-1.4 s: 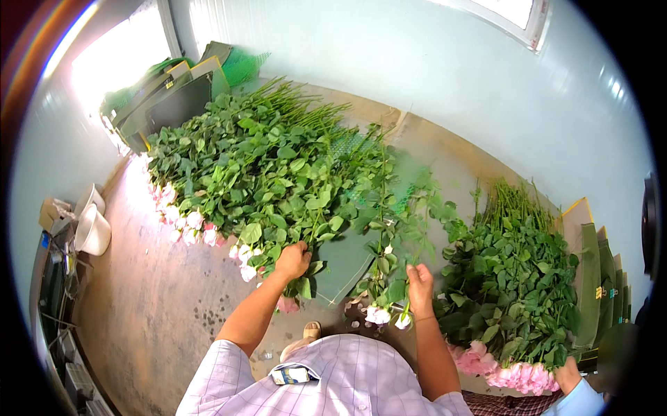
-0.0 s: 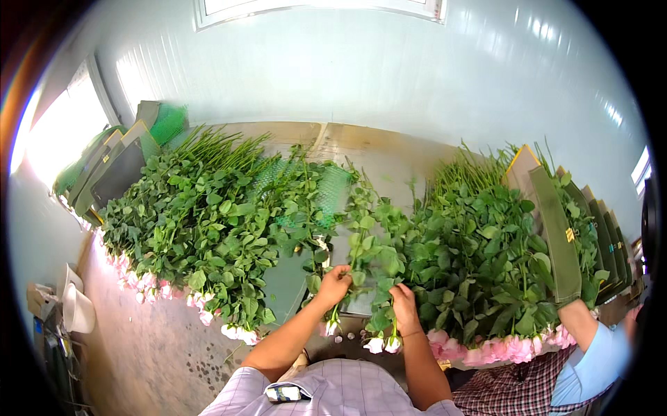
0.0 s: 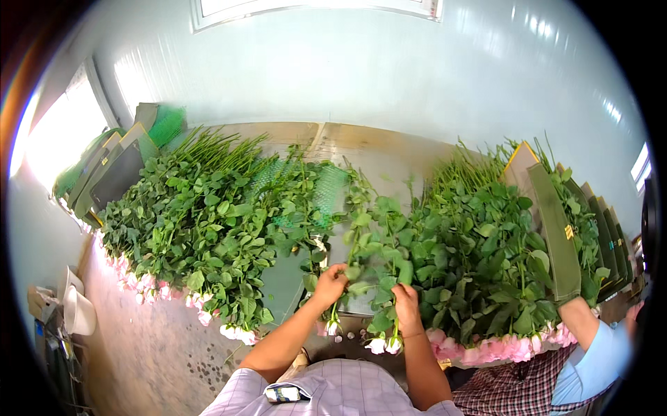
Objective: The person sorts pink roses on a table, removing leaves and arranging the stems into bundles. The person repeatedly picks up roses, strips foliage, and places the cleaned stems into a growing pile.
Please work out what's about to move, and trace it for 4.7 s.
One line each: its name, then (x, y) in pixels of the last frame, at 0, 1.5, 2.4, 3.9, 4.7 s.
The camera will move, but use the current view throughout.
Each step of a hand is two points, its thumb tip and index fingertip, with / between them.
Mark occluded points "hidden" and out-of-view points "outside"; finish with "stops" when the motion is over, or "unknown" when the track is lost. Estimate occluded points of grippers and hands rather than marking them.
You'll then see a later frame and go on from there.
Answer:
bunch of small pale pink roses: (381, 260) (377, 248) (613, 308) hidden hidden
large pink rose with leafy stem: (316, 244) (315, 247) (312, 257) (333, 241) (364, 232)
left hand: (348, 275)/(348, 269) (320, 288)/(306, 273) (298, 281)/(294, 269) (336, 249)/(339, 254) (354, 234)/(359, 240)
right hand: (394, 287)/(390, 288) (367, 276)/(369, 271) (583, 343)/(596, 329) (518, 295)/(518, 291) (575, 322)/(578, 311)

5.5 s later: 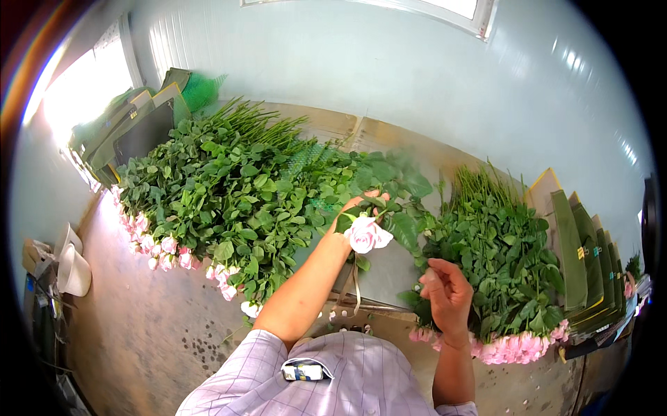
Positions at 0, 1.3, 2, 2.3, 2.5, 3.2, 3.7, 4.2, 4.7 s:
large pink rose with leafy stem: (377, 200) (409, 235) (397, 227) (397, 229) (402, 231) (416, 222) (421, 218) (418, 221) (422, 232)
left hand: (372, 191)/(379, 194) (407, 232)/(411, 238) (395, 230)/(394, 232) (392, 228)/(398, 234) (393, 232)/(405, 238) (417, 242)/(413, 216) (418, 241)/(416, 218) (408, 245)/(401, 223) (408, 257)/(424, 272)
right hand: (430, 277)/(430, 264) (418, 306)/(421, 295) (400, 299)/(402, 287) (403, 300)/(405, 293) (410, 302)/(414, 293) (435, 298)/(439, 291) (434, 295)/(443, 288) (435, 291)/(441, 286) (439, 292)/(442, 288)

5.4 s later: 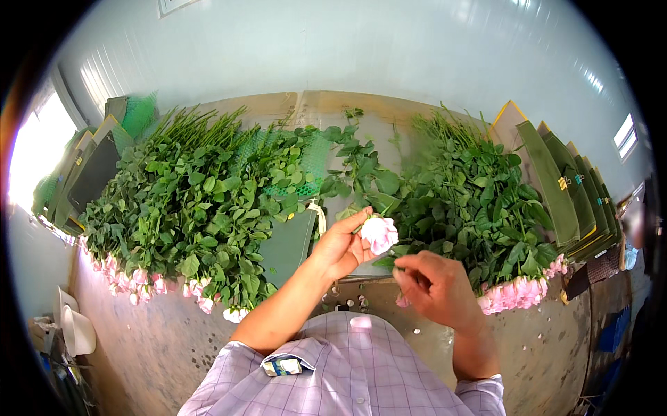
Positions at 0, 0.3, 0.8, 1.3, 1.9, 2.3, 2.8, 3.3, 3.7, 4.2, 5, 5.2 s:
large pink rose with leafy stem: (364, 184) (368, 183) (370, 187) (367, 189) (370, 199) (372, 176) (371, 181) (382, 224) (467, 211) (488, 233) hidden hidden
pair of pink and white leafy roses: hidden hidden hidden hidden hidden hidden hidden hidden hidden (233, 243) (265, 229) (274, 239)
left hand: (362, 209)/(375, 215) (371, 206)/(384, 213) (374, 211)/(389, 219) (369, 220)/(379, 219) (367, 238)/(379, 236) (361, 206)/(376, 209) (358, 207)/(374, 211) (376, 260)/(392, 271) (275, 264)/(271, 251) (237, 265)/(223, 247) (251, 233)/(244, 221) (266, 243)/(264, 242)
right hand: (400, 281)/(402, 271) (404, 257)/(405, 247) (408, 253)/(410, 246) (407, 257)/(410, 253) (421, 250)/(423, 250) (415, 282)/(414, 263) (391, 283)/(390, 256) (369, 213)/(356, 216) (465, 221)/(455, 209) (478, 243)/(484, 234) (366, 283)/(360, 277) (328, 257)/(322, 253)

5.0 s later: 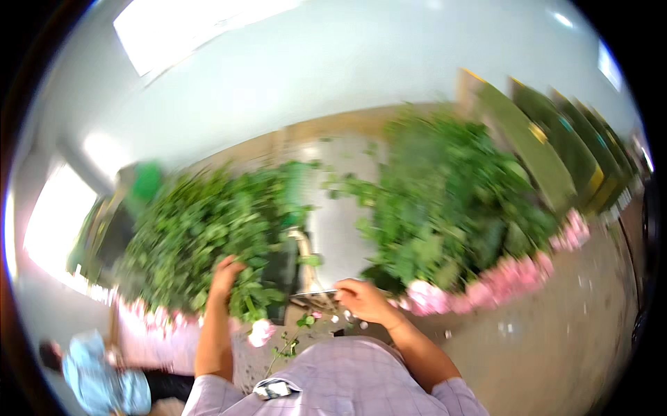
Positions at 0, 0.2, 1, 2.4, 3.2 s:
pair of pink and white leafy roses: (250, 265) (256, 272) (236, 265) (341, 231) (305, 204)
left hand: (237, 271)/(233, 262) (249, 277)/(249, 276) (229, 279)/(230, 266) (335, 272)/(342, 265) (294, 214)/(307, 213)
right hand: (336, 296)/(332, 291) (301, 278)/(298, 276) (253, 271)/(263, 267) (349, 252)/(349, 246) (322, 197)/(315, 204)

